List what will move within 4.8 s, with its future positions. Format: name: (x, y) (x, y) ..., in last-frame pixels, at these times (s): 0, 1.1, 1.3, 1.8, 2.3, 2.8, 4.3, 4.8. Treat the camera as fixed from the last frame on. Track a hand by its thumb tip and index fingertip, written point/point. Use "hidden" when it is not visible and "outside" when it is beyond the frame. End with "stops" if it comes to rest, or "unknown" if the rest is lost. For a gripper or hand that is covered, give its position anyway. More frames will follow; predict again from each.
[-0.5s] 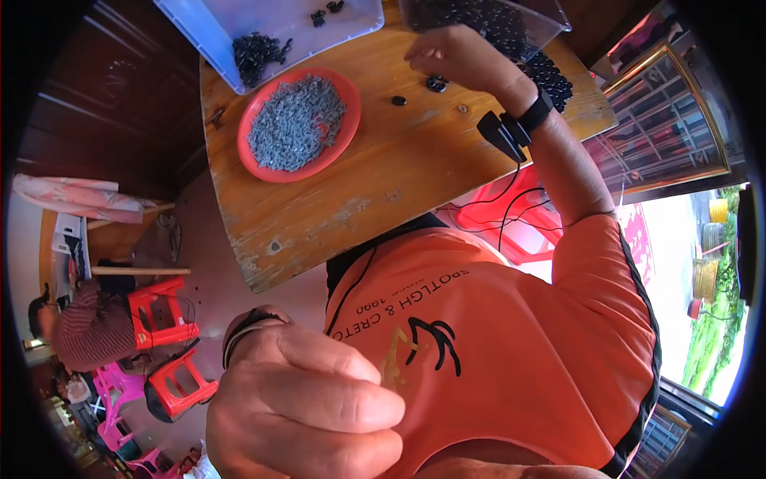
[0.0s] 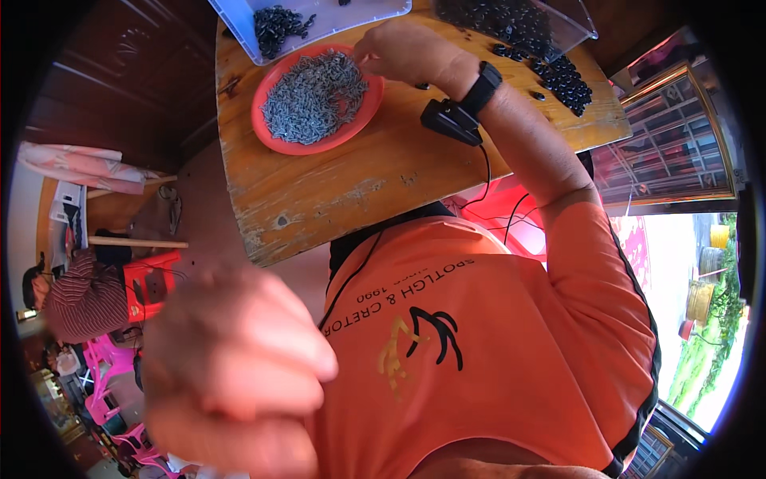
small black oval plastic piece: (423, 85) (423, 85) (423, 85) (423, 85) (423, 85) (423, 85) (423, 85) (440, 67)
left hand: (288, 452)/(304, 440) (287, 89)/(297, 94) (287, 92)/(296, 95) (308, 94)/(313, 97) (301, 99)/(304, 114) (288, 87)/(290, 114) stops
right hand: (367, 65)/(366, 57) (330, 92)/(331, 84) (325, 84)/(323, 80) (309, 83)/(305, 85) (309, 94)/(315, 92) (394, 44)/(397, 40) (410, 109)/(396, 89) (434, 107)/(422, 82)

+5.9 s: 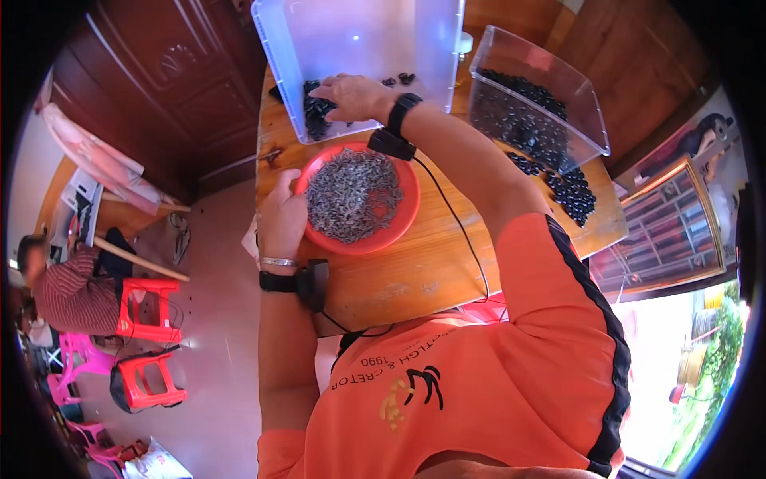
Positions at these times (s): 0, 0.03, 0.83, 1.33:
handful of small black plastic parts: (317, 101) (316, 101) (377, 117) (408, 150)
left hand: (294, 196)/(293, 177) (293, 198)/(292, 178) (274, 193)/(275, 182) (274, 187)/(277, 184)
right hand: (331, 118)/(320, 99) (327, 118)/(316, 100) (382, 122)/(375, 115) (435, 129)/(427, 118)

